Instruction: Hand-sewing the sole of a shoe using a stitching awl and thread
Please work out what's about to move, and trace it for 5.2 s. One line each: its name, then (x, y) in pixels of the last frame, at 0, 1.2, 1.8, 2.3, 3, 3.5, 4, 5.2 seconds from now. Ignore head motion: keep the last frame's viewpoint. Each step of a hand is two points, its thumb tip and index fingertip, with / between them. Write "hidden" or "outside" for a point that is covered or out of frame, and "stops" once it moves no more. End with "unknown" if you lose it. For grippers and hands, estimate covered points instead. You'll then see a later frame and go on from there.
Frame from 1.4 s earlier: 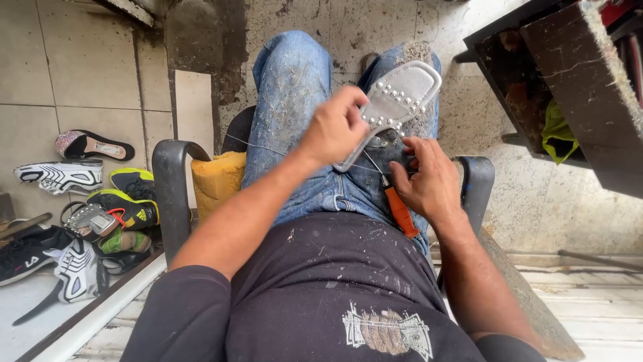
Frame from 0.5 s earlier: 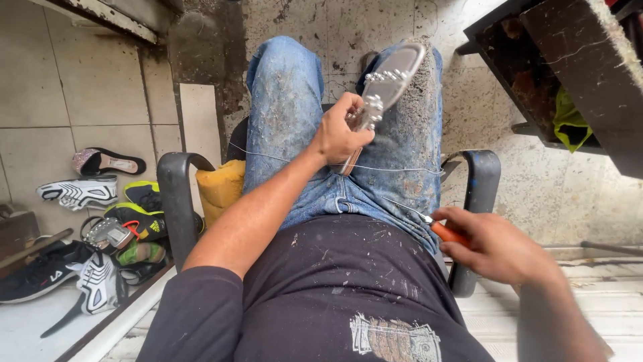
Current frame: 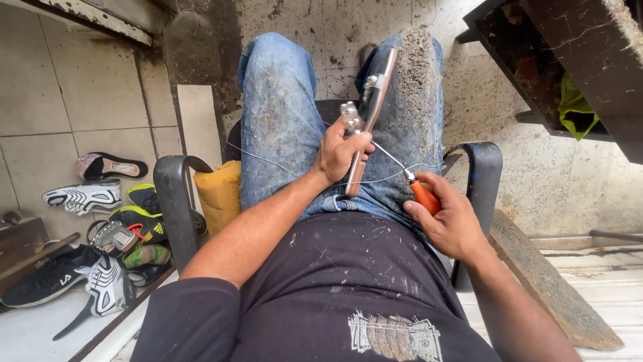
silver studded sandal: (369, 119) (364, 122) (363, 120) (363, 124) (359, 121) (357, 124) (357, 123) (356, 119)
orange-handled stitching awl: (420, 191) (431, 196) (406, 186) (409, 186) (399, 163) stops
left hand: (372, 135)/(367, 130) (355, 131)/(359, 114) (355, 132)/(357, 107) (354, 150)/(360, 115) (350, 144)/(356, 116) stops
right hand: (406, 203)/(416, 171) (433, 212)/(429, 183) (406, 196)/(405, 172) (410, 193)/(406, 171) (410, 182)/(399, 165) (403, 178)/(396, 164) (398, 178)/(395, 162) (395, 177)/(388, 162)

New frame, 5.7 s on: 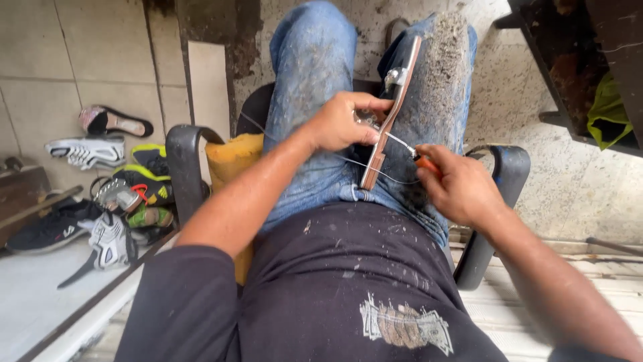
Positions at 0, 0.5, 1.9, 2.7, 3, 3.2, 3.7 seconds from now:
silver studded sandal: (394, 111) (410, 118) (436, 138) (435, 120) stops
orange-handled stitching awl: (426, 163) (427, 160) hidden (452, 178) stops
left hand: (378, 139)/(387, 100) (383, 146)/(366, 94) (288, 200)/(281, 183) (273, 219)/(263, 221) (319, 197)/(326, 186) (310, 208)/(308, 205) (282, 218)/(274, 216)
right hand: (418, 171)/(417, 147) (411, 151)/(420, 153) (433, 163)/(435, 161) (401, 206)/(401, 206) (390, 212)/(389, 209) (387, 213)/(387, 206) (381, 213)/(380, 203)

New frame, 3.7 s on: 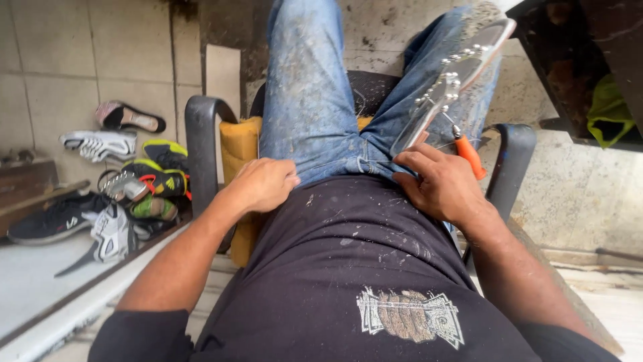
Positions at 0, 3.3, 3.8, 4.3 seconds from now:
spool of white thread: hidden (124, 129) (50, 16) hidden
strand of white thread: hidden (116, 40) outside hidden
right hand: (397, 174)/(396, 163) (84, 64)/(111, 93) outside unknown

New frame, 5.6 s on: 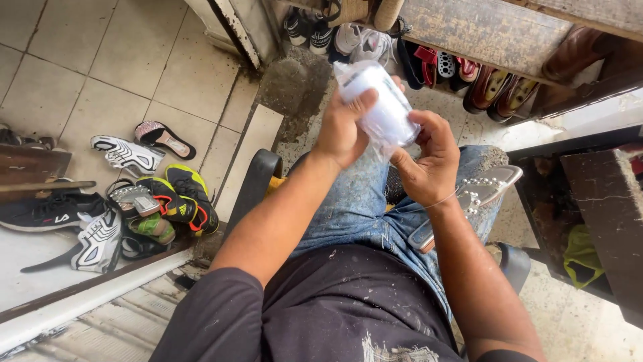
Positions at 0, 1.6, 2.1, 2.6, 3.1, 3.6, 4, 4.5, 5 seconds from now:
spool of white thread: (379, 106) (135, 177) (235, 194) (256, 176) (272, 165) (288, 154) stops
strand of white thread: (442, 199) (311, 136) (361, 184) (339, 133) (334, 115) (375, 188) (492, 166) (392, 230) (406, 216)
left hand: (387, 86)/(383, 68) (99, 173)/(121, 170) (229, 183)/(225, 186) (248, 161)/(242, 157) (178, 87)/(156, 81) (228, 92)/(196, 129) (479, 169)/(483, 149) (383, 222)/(386, 173) (416, 199)/(415, 211)

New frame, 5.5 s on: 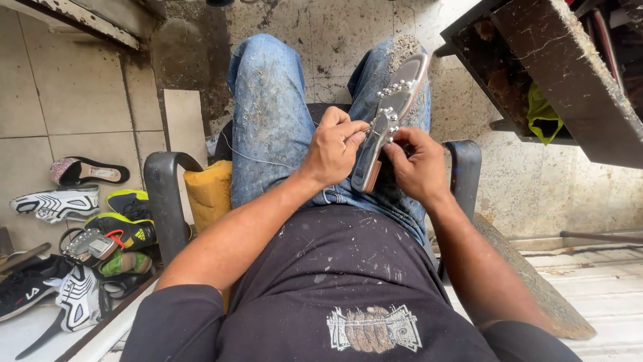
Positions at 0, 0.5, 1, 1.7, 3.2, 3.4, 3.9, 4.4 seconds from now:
silver studded sandal: (390, 118) (381, 120) (369, 119) (357, 115) (359, 116) (358, 116) (359, 117) (357, 122)
orange-handled stitching awl: (413, 154) (408, 154) (441, 168) hidden (397, 184) (397, 184) (411, 175) (414, 171)
strand of white thread: (276, 164) (273, 163) (272, 166) (384, 133) stops
left hand: (362, 134)/(368, 127) (361, 153)/(361, 140) (370, 156)/(350, 142) (350, 146)/(348, 121) (348, 136)/(348, 119) (347, 136)/(347, 120) (346, 145)/(348, 123) (342, 152)/(346, 125)
right hand: (389, 142)/(394, 137) (378, 146)/(381, 141) (359, 138)/(395, 152) (391, 156)/(411, 120) (395, 188)/(394, 164) (395, 188)/(393, 164) (410, 185)/(399, 165) (416, 180)/(398, 161)

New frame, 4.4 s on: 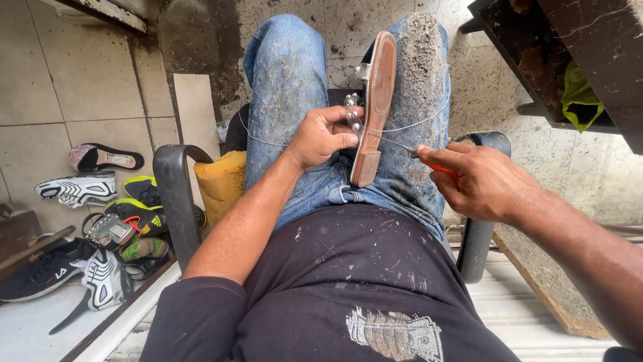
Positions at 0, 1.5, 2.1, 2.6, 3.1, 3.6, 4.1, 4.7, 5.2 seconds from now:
silver studded sandal: (374, 109) (368, 111) (367, 113) (381, 102) (393, 105) (391, 106) stops
orange-handled stitching awl: (434, 163) (412, 169) (404, 164) (398, 139) hidden hidden hidden hidden (445, 158)
strand of white thread: (404, 128) (404, 128) (404, 128) (288, 145) (340, 107) (367, 123) (357, 117) (372, 124) (284, 110)
left hand: (356, 141)/(362, 112) (355, 138)/(362, 121) (353, 137)/(361, 118) (359, 143)/(364, 114) (300, 101)/(303, 104) (348, 126)/(354, 126) (344, 107)/(356, 105) (357, 134)/(369, 121) (365, 153)/(355, 138)
right hand: (437, 175)/(418, 153) (399, 185)/(392, 170) (397, 171)/(386, 157) (375, 137)/(383, 133) (387, 136)/(395, 134) (387, 135)/(392, 134) (389, 131)/(393, 132) (386, 133)/(390, 132) (373, 139)/(398, 142)

